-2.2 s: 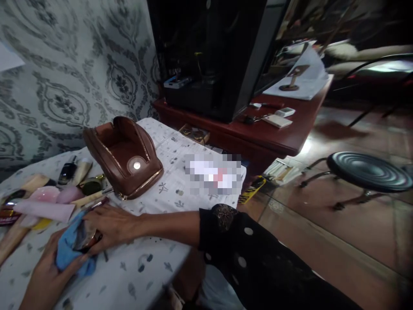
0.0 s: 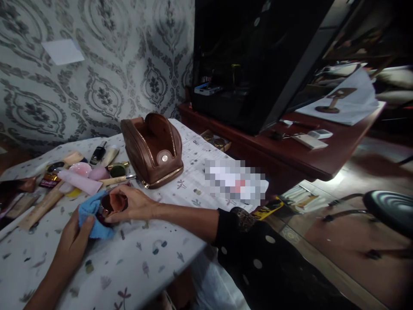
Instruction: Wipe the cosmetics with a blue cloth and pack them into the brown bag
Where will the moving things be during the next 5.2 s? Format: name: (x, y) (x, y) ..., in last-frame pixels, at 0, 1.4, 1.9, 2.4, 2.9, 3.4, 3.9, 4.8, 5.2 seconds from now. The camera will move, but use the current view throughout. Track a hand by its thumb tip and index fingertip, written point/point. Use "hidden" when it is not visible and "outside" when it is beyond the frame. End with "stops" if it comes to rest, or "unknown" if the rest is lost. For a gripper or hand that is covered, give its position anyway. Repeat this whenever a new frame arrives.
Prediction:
blue cloth: (92, 215) (82, 209) (84, 204) (89, 203) (84, 211) (89, 206) (87, 209) (95, 201) (96, 200)
dark red cosmetic jar with metallic lid: (112, 204) (106, 200) (107, 200) (103, 206) (104, 210) (103, 210) (102, 206) stops
left hand: (96, 213)/(96, 208) (94, 210)/(91, 210) (91, 206)/(84, 199) (102, 214)/(93, 198) (90, 213)/(88, 210) (102, 217)/(92, 194) (99, 215)/(89, 208) (105, 221)/(98, 192) (103, 217)/(95, 192)
right hand: (102, 226)/(109, 201) (95, 214)/(104, 197) (94, 211)/(102, 193) (90, 215)/(96, 202) (91, 214)/(97, 204) (92, 210)/(101, 199) (91, 214)/(98, 205) (95, 215)/(101, 202) (96, 215)/(100, 202)

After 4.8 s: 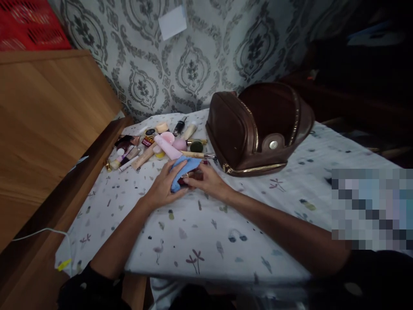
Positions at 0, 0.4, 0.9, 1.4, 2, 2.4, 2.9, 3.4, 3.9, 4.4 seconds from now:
blue cloth: (183, 169) (182, 168) (176, 168) (174, 171) (173, 169) (168, 169) (170, 179) (158, 179) (164, 176) (172, 179)
dark red cosmetic jar with metallic lid: (191, 177) (189, 176) (187, 172) (185, 176) (185, 174) (180, 174) (180, 179) (181, 180) (183, 179) (185, 179)
left hand: (188, 189)/(187, 161) (186, 185)/(182, 161) (180, 180)/(176, 163) (179, 184)/(176, 163) (180, 186)/(175, 163) (178, 184)/(174, 165) (177, 193)/(177, 175) (160, 173)/(160, 177) (163, 172)/(163, 167) (181, 186)/(177, 171)
right hand: (182, 181)/(185, 171) (183, 181)/(185, 171) (183, 181)/(185, 174) (181, 185)/(182, 173) (180, 186)/(182, 165) (176, 184)/(178, 170) (174, 190)/(180, 169) (175, 192)/(181, 174) (178, 189)/(178, 171) (181, 190)/(177, 171)

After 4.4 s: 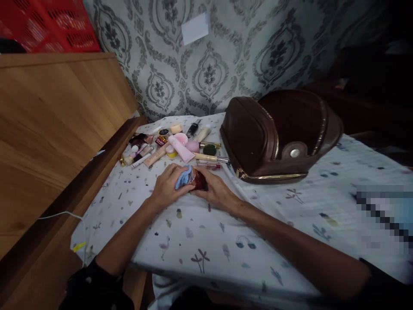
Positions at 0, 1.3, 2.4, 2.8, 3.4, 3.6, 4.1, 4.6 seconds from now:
blue cloth: (184, 177) (173, 179) (193, 175) (186, 175) (178, 175) (178, 174) (189, 179) (189, 172)
dark red cosmetic jar with metallic lid: (197, 179) (190, 185) (204, 180) (199, 178) (197, 178) (196, 180) (198, 185) (202, 176)
left hand: (193, 185)/(189, 170) (181, 169)/(179, 180) (190, 185)/(197, 183) (184, 181)/(189, 178) (181, 177)/(181, 175) (182, 175)/(183, 172) (184, 178)/(191, 179) (185, 181)/(193, 173)
right hand: (192, 190)/(189, 170) (191, 193)/(185, 169) (190, 189)/(191, 171) (194, 183)/(194, 168) (202, 178)/(193, 169) (202, 182)/(192, 171) (191, 196)/(189, 172) (197, 178)/(197, 168)

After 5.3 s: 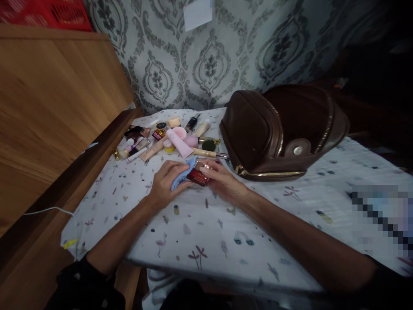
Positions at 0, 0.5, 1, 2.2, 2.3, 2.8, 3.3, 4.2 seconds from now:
blue cloth: (184, 172) (182, 173) (186, 174) (195, 168) (195, 167) (187, 169) (198, 167) (181, 178)
dark red cosmetic jar with metallic lid: (200, 174) (199, 174) (199, 178) (205, 166) (205, 166) (203, 166) (211, 162) (202, 174)
left hand: (192, 182)/(191, 168) (188, 177)/(187, 171) (191, 180)/(191, 175) (192, 182)/(203, 176) (192, 182)/(203, 175) (188, 177)/(195, 163) (192, 183)/(205, 172) (184, 169)/(188, 169)
right hand: (200, 168)/(197, 165) (202, 164)/(193, 161) (199, 167)/(199, 165) (206, 154)/(196, 165) (206, 154)/(196, 167) (206, 155)/(195, 169) (210, 159)/(209, 169) (207, 157)/(199, 169)

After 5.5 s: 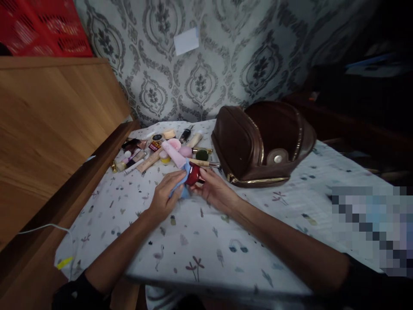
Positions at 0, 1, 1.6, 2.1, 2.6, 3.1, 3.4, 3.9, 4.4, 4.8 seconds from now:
blue cloth: (182, 181) (219, 163) (227, 135) (227, 123) (223, 127) (224, 126) (225, 126) (226, 124) (207, 141) (195, 151)
dark red cosmetic jar with metallic lid: (195, 175) (252, 127) (286, 118) (250, 112) (240, 122) (233, 129) (231, 129) (233, 129) hidden hidden
left hand: (181, 187)/(189, 175) (228, 137)/(223, 136) (226, 130)/(235, 131) (223, 136)/(241, 126) (221, 139)/(240, 125) (221, 140)/(240, 125) (222, 140)/(242, 124) (223, 139)/(243, 121) (192, 161)/(200, 154) (181, 169)/(186, 168)
right hand: (199, 169)/(195, 169) (246, 143)/(250, 114) (275, 127)/(280, 105) (244, 122)/(250, 111) unknown

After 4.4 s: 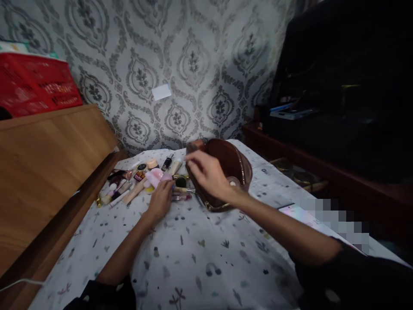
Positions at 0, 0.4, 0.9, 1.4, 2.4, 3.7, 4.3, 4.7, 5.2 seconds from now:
blue cloth: (180, 173) (172, 181) (164, 190) (163, 195) (161, 208) hidden hidden hidden (149, 204)
cream cosmetic tube: (176, 166) (176, 166) (176, 166) (176, 165) (164, 187) (175, 188) (167, 198) (168, 197) (170, 193)
pink egg-shaped makeup sponge: (168, 178) (168, 178) (168, 178) (168, 178) (168, 178) (168, 178) (167, 181) (167, 183) (155, 195)
left hand: (170, 190)/(176, 183) (161, 197)/(166, 196) (158, 181)/(162, 178) (178, 171)/(173, 166) (159, 188)/(158, 185) (149, 175)/(152, 173) (170, 181)/(170, 179) (171, 185)/(168, 177) (156, 201)/(152, 194)
right hand: (192, 161)/(184, 160) (177, 201)/(173, 190) (171, 207)/(165, 206) (172, 208)/(167, 205) (170, 203)/(168, 187) (179, 194)/(178, 188) (172, 207)/(166, 203) (172, 208)/(167, 203) (172, 203)/(172, 199)

